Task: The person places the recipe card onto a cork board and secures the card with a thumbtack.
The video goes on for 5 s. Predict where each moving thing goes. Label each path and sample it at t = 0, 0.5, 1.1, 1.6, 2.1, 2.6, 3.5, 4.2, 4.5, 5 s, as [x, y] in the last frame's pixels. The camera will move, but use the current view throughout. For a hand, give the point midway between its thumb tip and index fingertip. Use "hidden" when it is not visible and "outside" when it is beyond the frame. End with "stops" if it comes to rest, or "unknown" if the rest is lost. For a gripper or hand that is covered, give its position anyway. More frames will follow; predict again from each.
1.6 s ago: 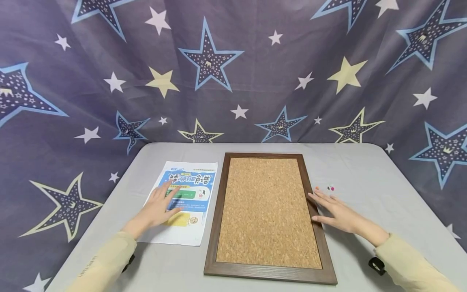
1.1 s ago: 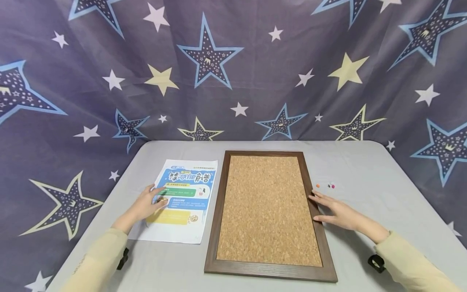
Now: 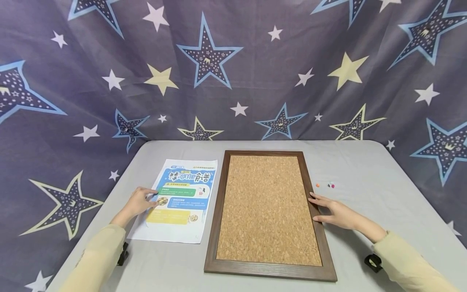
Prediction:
colorful recipe card: [180, 198] [179, 197] [179, 197] [179, 193] [187, 188] [205, 188] [236, 186] [256, 189] [262, 192] [268, 199]
left hand: [153, 197] [150, 197] [145, 197] [146, 196] [155, 194] [171, 192] [201, 192] [219, 194] [224, 195] [230, 199]

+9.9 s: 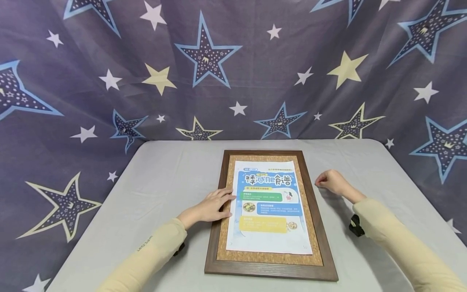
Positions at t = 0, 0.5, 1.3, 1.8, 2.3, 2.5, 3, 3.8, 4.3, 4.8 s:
orange thumbtack: [317, 184] [312, 178] [287, 171] [269, 168] [251, 169] [247, 169] [240, 170] stops
right hand: [310, 184] [305, 176] [281, 170] [265, 167] [246, 166] [240, 167] [234, 168] stops

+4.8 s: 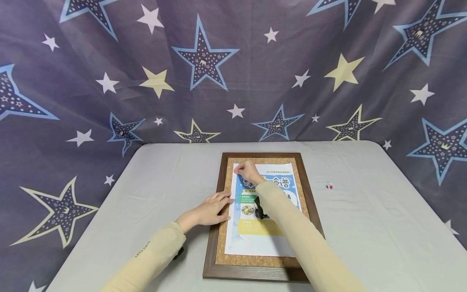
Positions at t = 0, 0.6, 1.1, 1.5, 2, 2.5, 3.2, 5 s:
right hand: [230, 170] [231, 171] [230, 170] [234, 169] [241, 171] [251, 172] [277, 172] [323, 184]

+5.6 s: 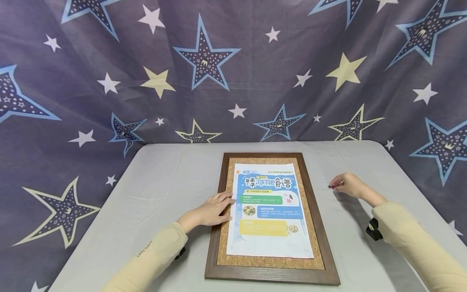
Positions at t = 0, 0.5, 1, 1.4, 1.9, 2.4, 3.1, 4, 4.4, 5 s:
pink thumbtack: [333, 187] [333, 187] [333, 187] [333, 186] [329, 182] [319, 177] [305, 174] [297, 172] stops
right hand: [327, 187] [327, 186] [327, 187] [328, 186] [324, 181] [314, 177] [301, 173] [291, 171] stops

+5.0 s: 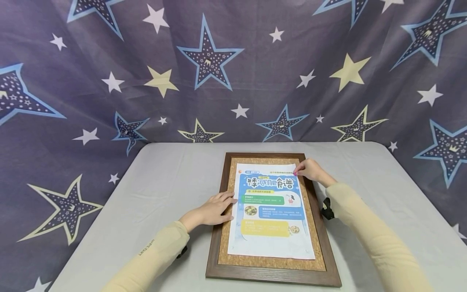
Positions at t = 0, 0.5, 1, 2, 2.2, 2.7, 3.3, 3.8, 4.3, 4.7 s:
right hand: [290, 173] [289, 173] [290, 172] [289, 172] [290, 172] [288, 171] [295, 170] [305, 174] [315, 179] [319, 183]

